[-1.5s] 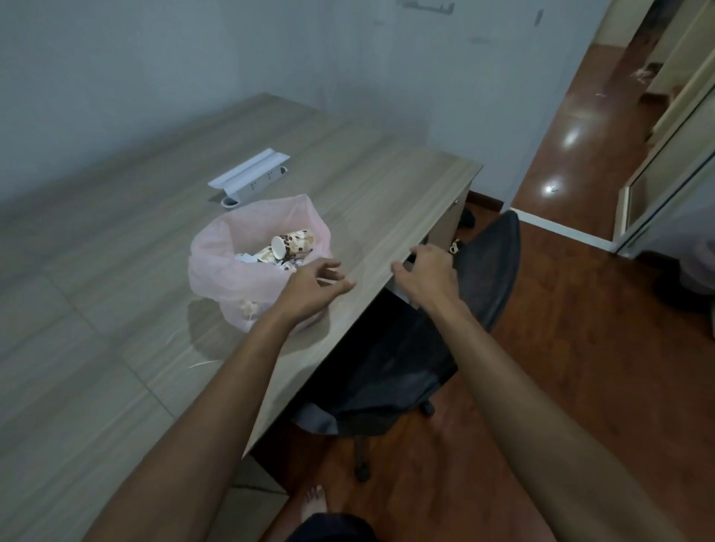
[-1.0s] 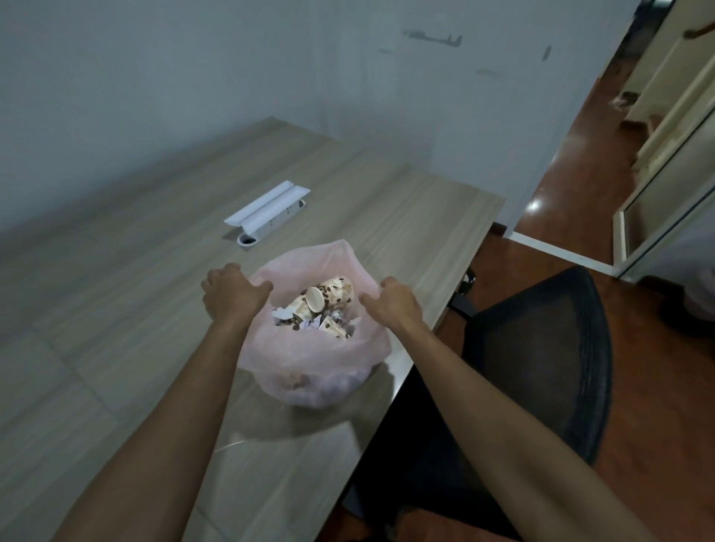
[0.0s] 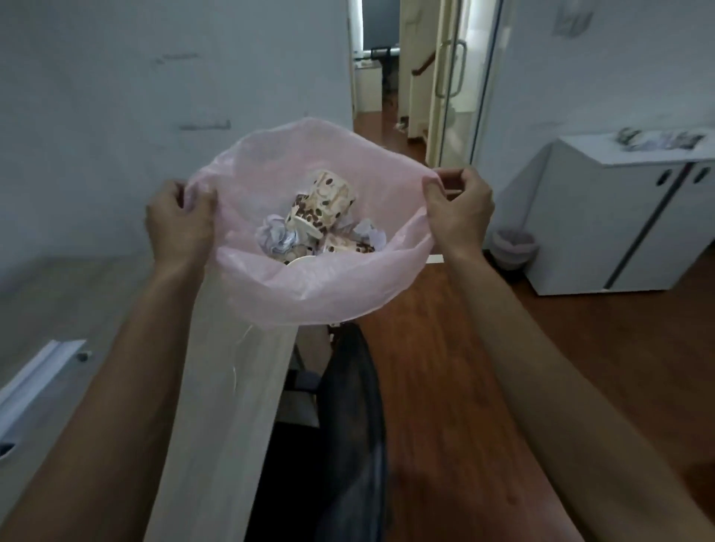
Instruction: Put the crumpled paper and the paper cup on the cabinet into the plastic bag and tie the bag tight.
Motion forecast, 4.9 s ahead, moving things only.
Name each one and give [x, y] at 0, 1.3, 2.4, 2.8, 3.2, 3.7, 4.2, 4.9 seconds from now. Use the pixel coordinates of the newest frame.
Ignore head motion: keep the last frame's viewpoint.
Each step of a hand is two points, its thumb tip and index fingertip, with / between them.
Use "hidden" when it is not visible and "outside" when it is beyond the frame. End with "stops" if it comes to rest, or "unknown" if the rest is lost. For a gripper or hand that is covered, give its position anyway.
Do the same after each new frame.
pink plastic bag: [315, 224] [664, 155] [642, 80] [627, 92] [624, 100] [634, 97] stops
patterned paper cup: [628, 136] [628, 136] [628, 136] [628, 136] [638, 126] [658, 65] [672, 60] [672, 60]
crumpled paper ball: hidden [646, 148] [646, 148] [646, 148] [646, 148] [646, 148] [646, 148] [659, 118]
left hand: [207, 187]/[206, 201] [604, 145]/[597, 153] [593, 79]/[593, 84] [583, 93]/[586, 94] [587, 95]/[583, 99] [599, 88]/[595, 93] [595, 93]/[594, 96] [594, 95]/[594, 98]
right hand: [431, 176]/[433, 176] outside [648, 78]/[649, 77] [638, 90]/[634, 92] [629, 127]/[638, 130] [633, 81]/[629, 83] [649, 90]/[648, 96] [654, 119]/[655, 119]

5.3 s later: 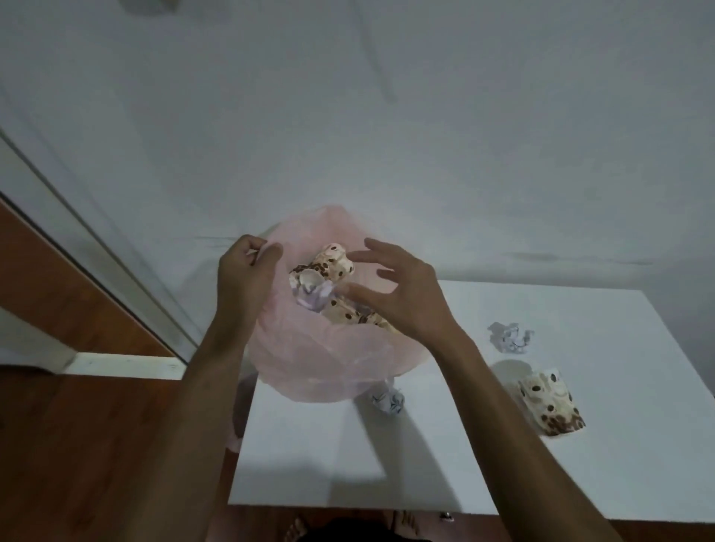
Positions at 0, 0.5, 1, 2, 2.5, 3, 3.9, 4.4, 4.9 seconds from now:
pink plastic bag: [330, 307] [346, 307] [348, 307] [382, 317] [393, 313] [373, 313] [424, 322] [419, 315] [408, 315]
patterned paper cup: [551, 401] [551, 401] [551, 401] [551, 401] [551, 401] [551, 401] [571, 382] [528, 277] [442, 296]
crumpled paper ball: [387, 399] [387, 399] [425, 389] [420, 311] [420, 311] [420, 311] hidden hidden hidden
crumpled paper ball: [464, 365] [464, 365] [464, 365] [464, 365] [479, 373] [444, 253] [463, 313] stops
left hand: [276, 244]/[273, 256] [278, 245]/[277, 255] [278, 245]/[277, 255] [359, 247]/[358, 256] [339, 240]/[338, 247] [303, 239]/[302, 250] [422, 249]/[417, 261] [382, 233]/[380, 241] [361, 231]/[358, 239]
right hand: [343, 290]/[348, 260] [435, 365]/[440, 368] [398, 389]/[419, 370] [473, 351]/[482, 337] [474, 360]/[478, 357] [427, 268]/[440, 249] [556, 390]/[593, 359] [495, 277]/[542, 262] [475, 257]/[465, 256]

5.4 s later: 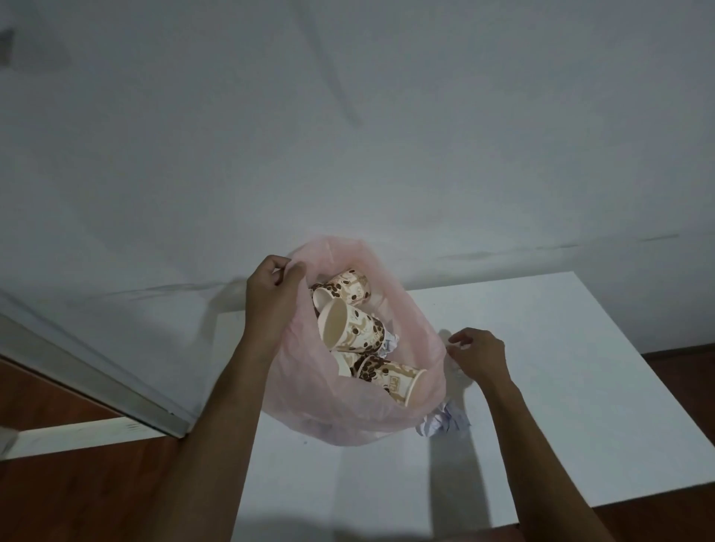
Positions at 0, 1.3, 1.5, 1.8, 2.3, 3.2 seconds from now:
pink plastic bag: [350, 344] [351, 348] [354, 348] [353, 349] [343, 350] [336, 340]
crumpled paper ball: [456, 344] [379, 310] [379, 310] [379, 310] [379, 310] hidden
crumpled paper ball: [442, 420] [442, 420] [449, 424] [475, 385] [373, 367] hidden
left hand: [301, 265]/[298, 273] [307, 274]/[305, 282] [307, 273]/[305, 281] [306, 274]/[304, 283] [290, 274]/[288, 281] [262, 299]/[242, 302]
right hand: [448, 349]/[451, 346] [463, 364]/[464, 359] [426, 411]/[441, 407] [457, 384]/[473, 373] [376, 334]/[374, 337] [404, 296]/[402, 296]

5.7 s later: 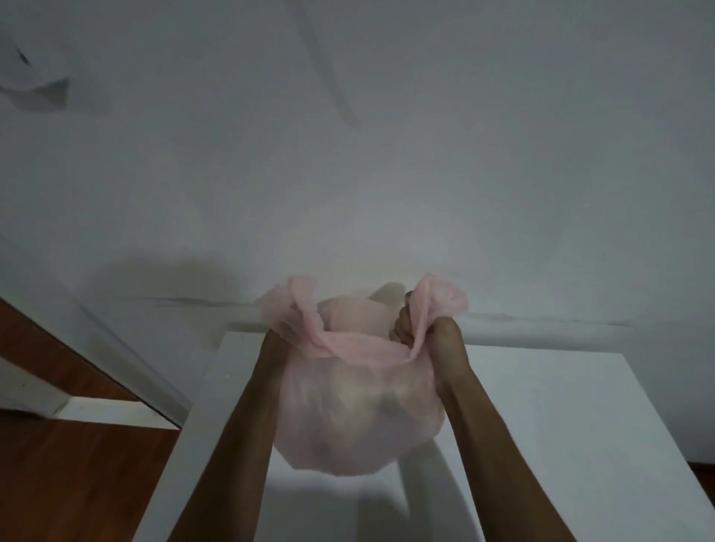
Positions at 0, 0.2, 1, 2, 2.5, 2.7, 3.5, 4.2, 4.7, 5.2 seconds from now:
pink plastic bag: [357, 386] [362, 401] [364, 394] [363, 402] [364, 402] [360, 405] [364, 402] [365, 410] [363, 411] [366, 406]
right hand: [409, 313]/[401, 320] [375, 326]/[374, 346] [393, 322]/[384, 327] [379, 321]/[380, 309] [364, 334]/[358, 338] [365, 324]/[373, 350] [362, 321]/[358, 341] [367, 332]/[354, 339] [375, 341]/[363, 353] [377, 345]/[370, 325]

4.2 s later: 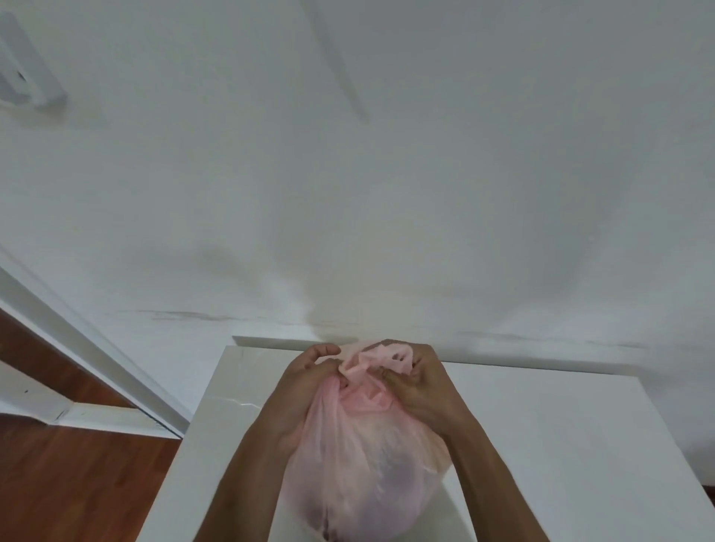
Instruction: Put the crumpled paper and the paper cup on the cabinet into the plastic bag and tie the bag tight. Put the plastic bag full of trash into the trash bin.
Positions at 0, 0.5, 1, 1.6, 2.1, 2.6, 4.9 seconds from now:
pink plastic bag: [363, 447] [361, 445] [366, 438] [359, 393] [350, 409] [353, 411] [206, 466]
left hand: [346, 371]/[345, 352] [338, 348]/[344, 345] [337, 351]/[334, 359] [285, 322]/[291, 332] [293, 324]/[291, 330] [293, 338]/[294, 344] [193, 446]/[194, 444]
right hand: [366, 361]/[353, 370] [376, 369]/[363, 382] [377, 372]/[371, 353] [444, 339]/[447, 376] [404, 321]/[419, 355] [415, 336]/[433, 368] [222, 443]/[248, 440]

